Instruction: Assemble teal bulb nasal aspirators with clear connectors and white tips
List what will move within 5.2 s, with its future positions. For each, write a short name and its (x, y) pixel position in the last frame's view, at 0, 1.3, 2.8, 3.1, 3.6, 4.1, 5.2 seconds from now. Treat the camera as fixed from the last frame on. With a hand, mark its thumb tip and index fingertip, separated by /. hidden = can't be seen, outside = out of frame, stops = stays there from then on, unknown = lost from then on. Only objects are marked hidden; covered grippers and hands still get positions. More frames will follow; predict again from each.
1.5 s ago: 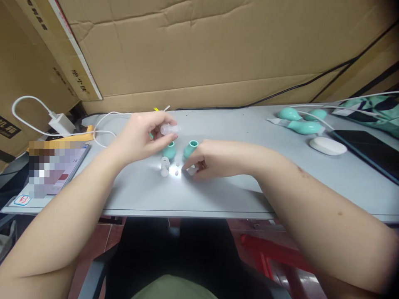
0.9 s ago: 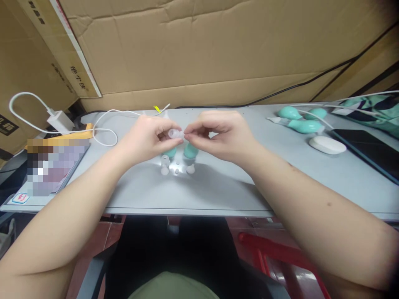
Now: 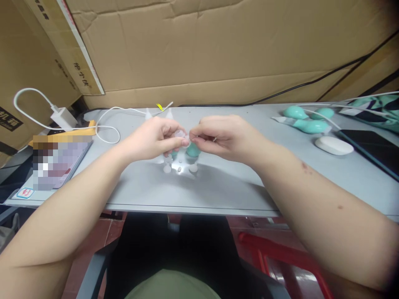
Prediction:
clear plastic connector: (182, 137) (183, 139) (192, 153) (192, 151) (191, 155) (194, 158) (197, 158)
white aspirator tip: (193, 168) (193, 168) (193, 168) (193, 168) (193, 168) (193, 168) (199, 138)
left hand: (190, 142)/(180, 147) (192, 145)/(181, 151) (189, 152)/(195, 152) (185, 148)/(199, 139) (186, 154)/(202, 108) (189, 157)/(192, 158) (194, 139)/(190, 142)
right hand: (193, 137)/(193, 146) (192, 142)/(195, 146) (212, 160)/(217, 165) (204, 150)/(213, 151) (192, 155)/(189, 158) (202, 158)/(199, 165) (198, 141)/(197, 135)

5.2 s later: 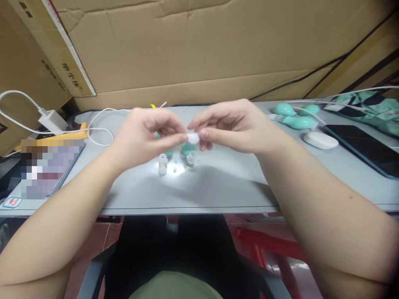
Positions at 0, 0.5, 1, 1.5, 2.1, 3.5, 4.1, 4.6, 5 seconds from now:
white aspirator tip: (193, 138) (184, 134) (184, 121) (184, 120) (184, 116) (187, 167) stops
teal rubber bulb: hidden hidden hidden hidden hidden (163, 135) (163, 114) (156, 125) (149, 129)
clear plastic connector: hidden hidden hidden hidden hidden (162, 125) (177, 100) (174, 118) (168, 122)
white aspirator tip: (163, 116) (163, 116) (163, 116) (163, 116) (163, 116) (163, 116) (188, 90) (189, 112) (188, 117)
left hand: (188, 139)/(184, 142) (181, 135)/(179, 137) (183, 124)/(182, 128) (180, 125)/(180, 126) (184, 120)/(180, 123) (145, 92)/(147, 90) (170, 119)/(169, 106) (168, 128)/(156, 133) (168, 130)/(154, 136)
right hand: (192, 142)/(191, 135) (183, 135)/(184, 132) (180, 118)/(188, 121) (183, 114)/(191, 118) (183, 115)/(191, 116) (177, 125)/(177, 119) (166, 102)/(180, 100) (161, 111)/(181, 115) (165, 119)/(179, 119)

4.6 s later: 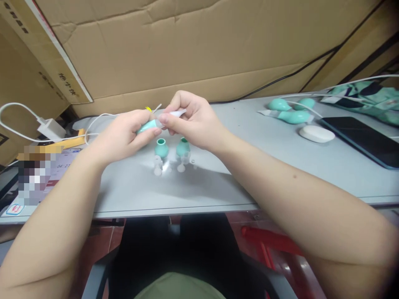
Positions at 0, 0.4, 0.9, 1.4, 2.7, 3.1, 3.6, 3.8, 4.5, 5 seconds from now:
teal rubber bulb: (147, 129) (139, 133) (140, 144) (142, 150) (135, 152) stops
clear plastic connector: (163, 121) (157, 126) (170, 117) (156, 136) (126, 126) (128, 128) (134, 127) (138, 129) (141, 131) (142, 133)
white aspirator tip: (176, 115) (173, 120) (183, 111) (164, 130) (140, 172) stops
left hand: (159, 131)/(149, 136) (157, 133)/(147, 139) (148, 146)/(147, 143) (141, 150)/(141, 145) (139, 129)/(136, 123) (137, 135)/(137, 125) (146, 134)/(140, 118) (147, 131)/(144, 119) (147, 130)/(147, 126) (150, 133)/(153, 129)
right hand: (148, 116)/(171, 117) (151, 123)/(168, 121) (157, 114)/(177, 114) (152, 137)/(159, 135) (142, 172)/(149, 173) (138, 149)/(141, 153) (145, 130)/(145, 137) (145, 130)/(147, 138) (147, 131)/(156, 138) (149, 135)/(158, 137)

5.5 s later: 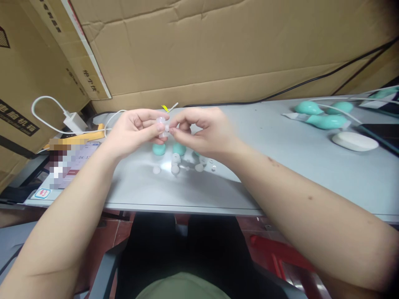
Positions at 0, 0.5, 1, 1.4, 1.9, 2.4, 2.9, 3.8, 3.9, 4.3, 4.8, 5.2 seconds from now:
clear plastic connector: (163, 127) (165, 128) (165, 129) (163, 128) (164, 127) (164, 128) (162, 127) (164, 131) (163, 131) (152, 132) (150, 155) (151, 157)
left hand: (171, 124)/(169, 120) (173, 125)/(170, 119) (174, 131)/(173, 122) (173, 126)/(169, 120) (174, 126)/(168, 118) (173, 127)/(171, 122) (171, 127)/(167, 121) (168, 130)/(164, 120) (168, 130)/(164, 120) (157, 138)/(162, 129) (149, 160)/(150, 160) (148, 163)/(147, 162)
right hand: (171, 129)/(174, 135) (173, 131)/(176, 137) (171, 134)/(178, 136) (172, 132)/(175, 135) (171, 131)/(175, 135) (172, 133)/(176, 134) (166, 133)/(174, 135) (171, 133)/(177, 132) (170, 133)/(177, 132) (171, 143)/(174, 148) (166, 155)/(170, 162) (163, 153)/(166, 163)

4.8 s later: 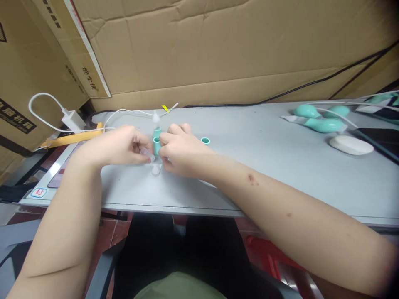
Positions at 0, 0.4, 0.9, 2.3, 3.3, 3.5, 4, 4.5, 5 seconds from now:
white aspirator tip: (156, 170) (156, 170) (155, 169) (162, 129) (164, 129) (164, 129) (165, 128) (163, 127) (165, 122)
left hand: (148, 160)/(149, 160) (147, 163)/(146, 161) (146, 158)/(147, 152) (170, 134)/(162, 128) (172, 131)/(155, 135) (172, 130)/(154, 135) (173, 132)/(155, 135) (168, 128)/(162, 130) (165, 126)/(168, 121)
right hand: (166, 155)/(169, 162) (162, 153)/(166, 164) (158, 161)/(160, 170) (170, 127)/(162, 138) (170, 130)/(171, 134) (168, 130)/(170, 133) (165, 127)/(168, 127) (160, 129)/(167, 127) (165, 123)/(167, 118)

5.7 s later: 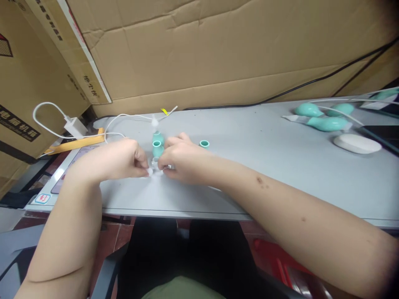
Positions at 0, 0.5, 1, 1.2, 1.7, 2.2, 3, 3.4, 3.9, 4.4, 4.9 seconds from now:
teal rubber bulb: (158, 138) (158, 138) (158, 137) (156, 134) (179, 121) (156, 118) (136, 143) (140, 149) stops
clear plastic connector: (156, 130) (156, 130) (156, 127) (158, 123) (191, 119) (205, 106) (192, 126) (188, 126) (152, 120) (145, 128) (140, 117)
white aspirator tip: (155, 122) (155, 122) (154, 120) (160, 114) (209, 117) (217, 107) (208, 120) (204, 118) (158, 110) (155, 128) (137, 172)
left hand: (149, 171)/(145, 176) (150, 174)/(146, 172) (159, 132)/(153, 125) (163, 122)/(159, 127) (194, 124)/(177, 122) (174, 109)/(161, 117) (143, 147)/(141, 144) (145, 150)/(145, 141) (158, 131)/(156, 126) (148, 139)/(144, 136) (146, 127)/(146, 115)
right hand: (167, 165)/(168, 174) (165, 164)/(171, 172) (174, 127)/(173, 134) (170, 123)/(169, 115) (177, 115)/(193, 121) (209, 86)/(218, 106) (181, 118)/(198, 124) (179, 115)/(189, 122) (131, 120)/(156, 116) (146, 128)/(149, 135) (135, 171)/(140, 171)

